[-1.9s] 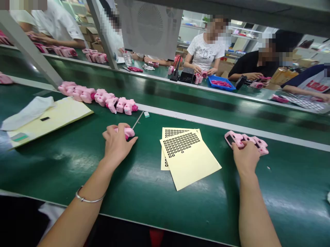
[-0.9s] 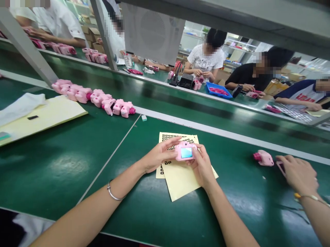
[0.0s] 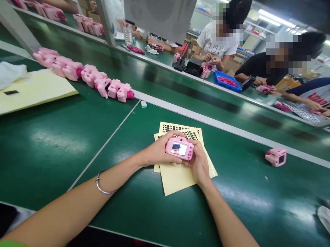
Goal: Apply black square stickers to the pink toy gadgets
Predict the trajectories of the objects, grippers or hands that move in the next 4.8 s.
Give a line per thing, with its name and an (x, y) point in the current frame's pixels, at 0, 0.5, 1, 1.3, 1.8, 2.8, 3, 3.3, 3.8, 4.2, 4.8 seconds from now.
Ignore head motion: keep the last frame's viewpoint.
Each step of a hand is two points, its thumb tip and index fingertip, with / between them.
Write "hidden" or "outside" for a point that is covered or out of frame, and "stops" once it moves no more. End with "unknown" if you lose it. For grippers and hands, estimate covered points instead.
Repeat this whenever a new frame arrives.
pink toy camera: (179, 148) (179, 148) (179, 148) (180, 149) (180, 148) (180, 150) (180, 150) (180, 149) (173, 136) (173, 137) (178, 146)
left hand: (183, 163)/(185, 138) (185, 162)/(184, 141) (184, 161)/(184, 140) (184, 162)/(184, 141) (184, 162)/(184, 141) (184, 165)/(184, 141) (184, 164)/(184, 141) (184, 163)/(184, 140) (181, 147)/(175, 128) (180, 149)/(175, 129) (183, 158)/(182, 136)
right hand: (192, 145)/(185, 144) (211, 144)/(205, 143) (190, 143)/(187, 146) (190, 144)/(187, 146) (190, 144)/(187, 147) (190, 146)/(188, 149) (190, 146)/(188, 149) (190, 145)/(188, 147) (182, 152)/(181, 152) (179, 152)/(180, 153) (192, 142)/(192, 143)

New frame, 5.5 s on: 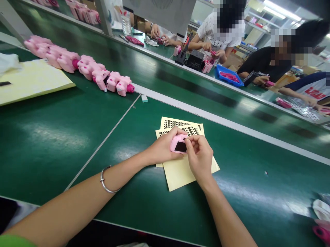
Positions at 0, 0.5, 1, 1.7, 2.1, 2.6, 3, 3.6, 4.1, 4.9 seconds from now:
pink toy camera: (180, 145) (181, 144) (179, 143) (178, 148) (180, 147) (178, 155) (173, 161) (177, 153) (190, 143) (195, 141)
pink toy camera: hidden hidden hidden hidden (78, 117) (78, 117) (78, 117) (90, 118) (171, 129) (170, 134)
left hand: (185, 156)/(186, 137) (185, 155)/(186, 137) (184, 140)/(184, 136) (182, 137)/(182, 139) (185, 138)/(182, 139) (186, 148)/(181, 145) (176, 151)/(178, 148) (107, 131)/(100, 108) (181, 145)/(177, 115) (178, 147)/(176, 123)
right hand: (188, 141)/(187, 142) (186, 141)/(189, 146) (187, 143)/(192, 140) (186, 144)/(185, 144) (186, 145)/(186, 144) (184, 151)/(184, 150) (182, 154)/(181, 154) (184, 148)/(184, 151) (198, 138)/(196, 143) (205, 136)/(202, 140)

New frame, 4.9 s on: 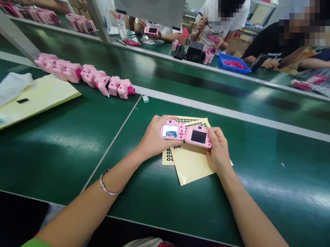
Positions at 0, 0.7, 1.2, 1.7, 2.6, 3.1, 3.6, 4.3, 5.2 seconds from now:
pink toy camera: (199, 137) (199, 136) (200, 136) (200, 136) (201, 136) (216, 128) (228, 129) stops
pink toy camera: (173, 131) (174, 133) (175, 133) (175, 133) (175, 133) (176, 136) (176, 135) (178, 136) (184, 144)
right hand: (209, 130)/(207, 134) (210, 130)/(207, 133) (217, 129)/(208, 132) unknown

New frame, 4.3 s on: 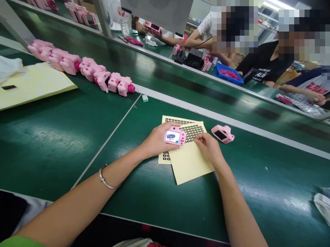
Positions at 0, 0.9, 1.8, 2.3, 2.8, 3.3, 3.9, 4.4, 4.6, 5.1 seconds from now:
pink toy camera: (175, 137) (179, 144) (179, 146) (175, 143) stops
left hand: (179, 147)/(181, 127) (184, 152)/(188, 135) (187, 156)/(188, 139) (180, 136)/(184, 133) (177, 135)/(183, 134) (178, 136)/(181, 137) (176, 134)/(180, 133) (178, 134)/(179, 134) (180, 136)/(181, 136) (182, 138)/(182, 136)
right hand: (195, 140)/(196, 142) (186, 139)/(185, 140) (182, 141)/(189, 143) (185, 142)/(183, 140) (183, 142)/(182, 139) (183, 142)/(182, 140) (187, 139)/(182, 136) (187, 140)/(181, 138) (185, 141)/(182, 139) (184, 141)/(183, 140)

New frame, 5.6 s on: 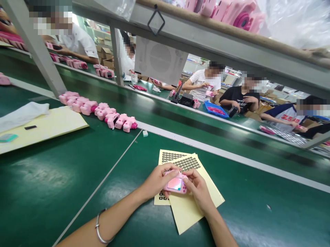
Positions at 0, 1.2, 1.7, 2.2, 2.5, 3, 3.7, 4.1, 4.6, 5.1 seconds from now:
pink toy camera: (176, 183) (176, 183) (177, 181) (235, 167) (261, 184) (266, 186) stops
pink toy camera: hidden hidden hidden hidden (36, 145) (36, 145) (100, 156) (131, 162) (184, 174) (184, 178)
yellow sheet of black square stickers: (192, 191) (192, 191) (192, 191) (192, 191) (192, 191) (192, 191) (185, 182) stops
left hand: (180, 170)/(181, 172) (179, 168)/(182, 173) (178, 167)/(182, 168) (178, 169)/(178, 164) (179, 173)/(178, 168) (179, 178)/(179, 172) unknown
right hand: (184, 178)/(183, 177) (184, 178)/(184, 177) (186, 177)/(184, 175) (240, 171)/(244, 170) (264, 189)/(273, 189) (219, 171)/(219, 166) (195, 173)/(197, 169) (184, 176)/(182, 171) (188, 172)/(186, 170) (188, 173)/(186, 172)

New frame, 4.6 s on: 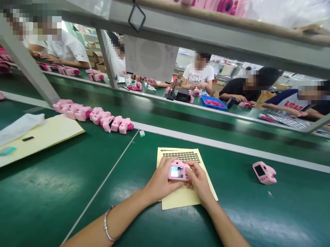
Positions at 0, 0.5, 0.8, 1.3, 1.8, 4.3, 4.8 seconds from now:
right hand: (184, 168)/(184, 166) (185, 169)/(184, 168) (185, 169)/(184, 168) (185, 169)/(185, 169) (185, 169)/(184, 168) (184, 156)/(183, 154) (184, 156)/(183, 154)

